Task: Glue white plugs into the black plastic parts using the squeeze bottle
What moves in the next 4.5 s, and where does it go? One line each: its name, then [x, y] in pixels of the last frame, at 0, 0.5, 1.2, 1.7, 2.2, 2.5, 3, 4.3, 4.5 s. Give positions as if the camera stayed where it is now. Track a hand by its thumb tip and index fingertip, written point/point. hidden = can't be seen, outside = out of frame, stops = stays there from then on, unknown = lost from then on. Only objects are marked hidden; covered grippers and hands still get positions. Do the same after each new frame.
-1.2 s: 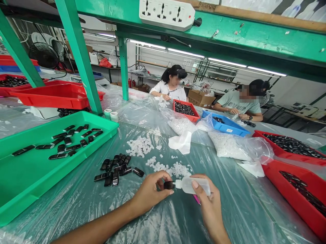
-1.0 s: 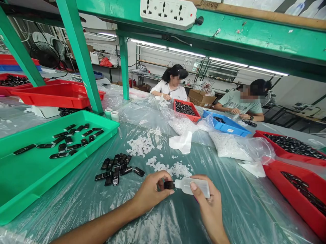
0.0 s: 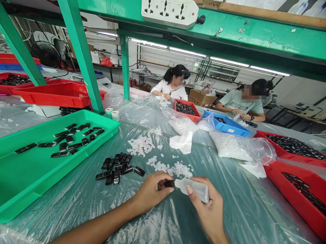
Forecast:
translucent squeeze bottle: [194, 189] [194, 188] [197, 183] [197, 186] [195, 191] [194, 193] [197, 184] [212, 175] [215, 180]
right hand: [189, 186]/[191, 184] [189, 186]/[190, 184] [202, 174]/[193, 177] [195, 180]/[193, 180] [189, 190]/[193, 187] [187, 190]/[191, 187] [198, 176]/[192, 179] [206, 176]/[211, 172] [208, 174]/[221, 170]

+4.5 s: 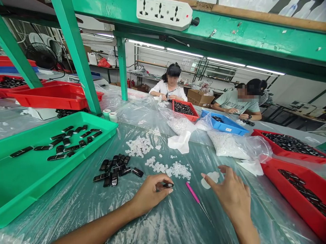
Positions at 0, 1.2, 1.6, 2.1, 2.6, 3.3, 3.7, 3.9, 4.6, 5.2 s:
pink-handled pick tool: [196, 197] [204, 184] [196, 196] [193, 193] [192, 208] [198, 176] [189, 189] [191, 190] [197, 198] [198, 199]
black plastic part: [168, 185] [169, 188] [169, 188] [169, 189] [169, 187] [168, 186] [159, 166] [159, 167] [162, 170] [162, 172]
left hand: [173, 189]/[174, 187] [170, 190]/[176, 188] [169, 190]/[176, 190] [171, 191]/[178, 192] [172, 190]/[177, 189] [171, 188]/[176, 188] [165, 169]/[165, 168] [165, 170]/[165, 168] [168, 174]/[168, 171] [168, 175]/[169, 175]
right hand: [206, 173]/[219, 169] [209, 187]/[203, 179] [203, 201]/[197, 194] [199, 196]/[192, 190] [193, 211]/[186, 203] [196, 185]/[194, 179] [189, 187]/[194, 194] [179, 184]/[176, 183] [167, 180]/[166, 181] [168, 179]/[166, 181]

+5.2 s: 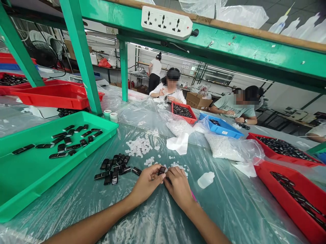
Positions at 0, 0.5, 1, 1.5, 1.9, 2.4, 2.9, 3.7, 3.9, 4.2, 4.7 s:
pink-handled pick tool: [194, 197] [188, 185] [188, 189] [186, 185] [185, 182] [188, 186] [189, 189] [187, 194] [186, 195] stops
black plastic part: [161, 171] [167, 179] [168, 180] [168, 177] [165, 177] [167, 181] [168, 182] [165, 184] [166, 185] [149, 166] [93, 136]
left hand: [167, 174]/[168, 174] [170, 182]/[172, 184] [173, 183]/[174, 191] [172, 181]/[172, 188] [171, 178]/[171, 185] [175, 185]/[178, 186] [175, 185]/[179, 187] [174, 185]/[175, 193] [176, 188]/[175, 194] [155, 169]/[155, 174] [102, 140]/[101, 128]
right hand: [167, 178]/[164, 180] [178, 179]/[175, 176] [175, 182]/[173, 174] [179, 178]/[175, 172] [179, 176]/[177, 176] [179, 179]/[177, 178] [178, 183]/[175, 181] [177, 188]/[173, 182] [176, 187]/[174, 182] [180, 185]/[178, 178] [177, 187]/[174, 181]

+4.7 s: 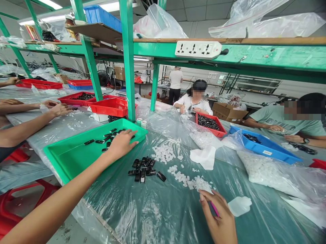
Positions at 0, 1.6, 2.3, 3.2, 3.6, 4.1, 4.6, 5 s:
translucent squeeze bottle: [239, 205] [239, 205] hidden [231, 196] [217, 197] [218, 204] stops
pink-handled pick tool: [215, 210] [225, 210] [225, 210] [225, 210] hidden hidden hidden hidden
black plastic part: hidden [177, 171] [197, 189] [193, 190] [192, 189] [192, 192] stops
left hand: [138, 141]/[138, 132] [178, 167]/[182, 169] [199, 192]/[200, 187] [195, 194]/[197, 189] [193, 194]/[197, 188] [193, 197]/[199, 190] [194, 198]/[201, 191] [193, 197]/[200, 194]
right hand: [203, 200]/[199, 193] [227, 200]/[222, 192] unknown

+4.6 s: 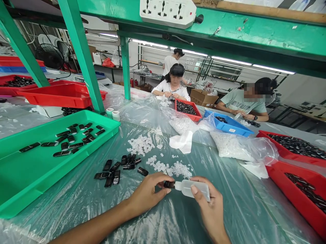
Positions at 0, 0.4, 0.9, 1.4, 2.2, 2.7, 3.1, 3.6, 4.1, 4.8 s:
left hand: [171, 189]/[178, 179] [170, 188]/[177, 183] [169, 191]/[174, 188] [173, 192]/[180, 186] [173, 193]/[180, 185] [173, 193]/[176, 190] [172, 193]/[178, 186] [172, 192]/[180, 186] [172, 192]/[181, 186] [172, 193]/[175, 191]
right hand: [192, 187]/[192, 183] [192, 187]/[191, 183] [189, 190]/[190, 187] [190, 189]/[190, 186] [190, 188]/[190, 185] [187, 192]/[189, 187] stops

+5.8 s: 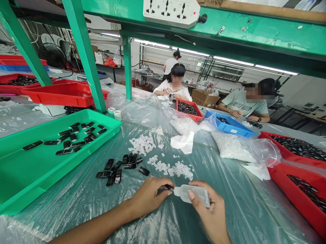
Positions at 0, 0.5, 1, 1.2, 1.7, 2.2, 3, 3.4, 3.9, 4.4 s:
left hand: [173, 190]/[179, 190] [171, 192]/[174, 192] [170, 193]/[173, 193] [171, 194]/[171, 189] [172, 195]/[171, 189] [172, 195]/[170, 190] [173, 190]/[175, 188] [172, 189]/[174, 188] [170, 189]/[171, 189] [173, 191]/[179, 184]
right hand: [189, 191]/[190, 189] [188, 193]/[189, 189] [185, 198]/[188, 191] [191, 188]/[191, 187] [192, 188]/[191, 187] [186, 197]/[189, 189] [196, 184]/[192, 183] [198, 182]/[191, 182] [192, 188]/[190, 186] [190, 190]/[191, 187]

